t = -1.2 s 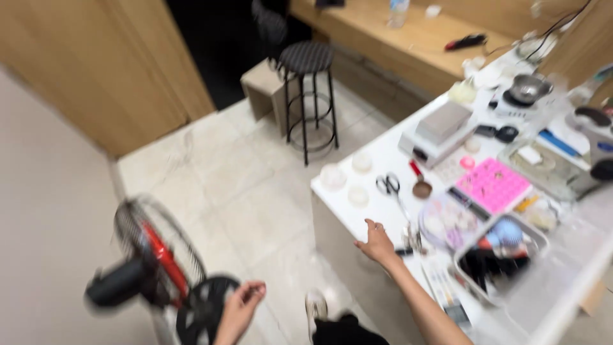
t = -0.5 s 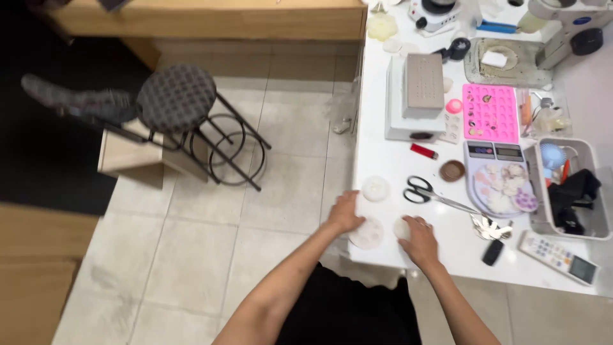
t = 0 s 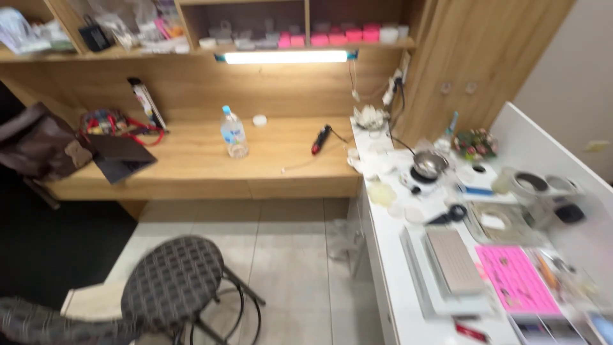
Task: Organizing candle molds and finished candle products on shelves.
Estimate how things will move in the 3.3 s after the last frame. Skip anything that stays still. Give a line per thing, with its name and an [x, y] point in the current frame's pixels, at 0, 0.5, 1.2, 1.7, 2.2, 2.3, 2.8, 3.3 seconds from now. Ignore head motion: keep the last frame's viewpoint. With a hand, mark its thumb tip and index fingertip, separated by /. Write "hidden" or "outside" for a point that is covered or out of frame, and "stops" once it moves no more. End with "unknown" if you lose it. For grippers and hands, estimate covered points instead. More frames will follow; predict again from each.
large round translucent silicone mold: [353, 307] [302, 217] [254, 64] [257, 52] [260, 41] [255, 44] [236, 39] [232, 48]
small round translucent silicone mold: hidden hidden [313, 5] [310, 7] outside stops

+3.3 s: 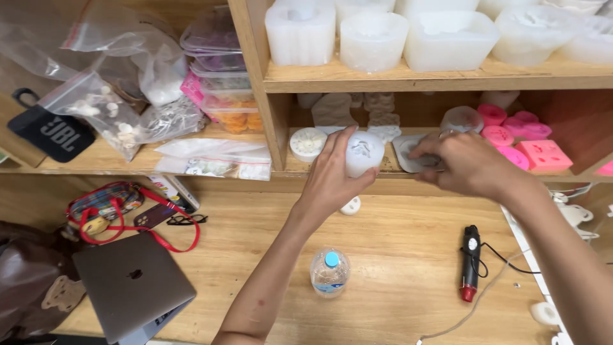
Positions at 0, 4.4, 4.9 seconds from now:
large round translucent silicone mold: [363, 153] hidden [332, 167]
right hand: [423, 171]/[416, 152] [315, 142]/[305, 127] [348, 185]/[320, 143]

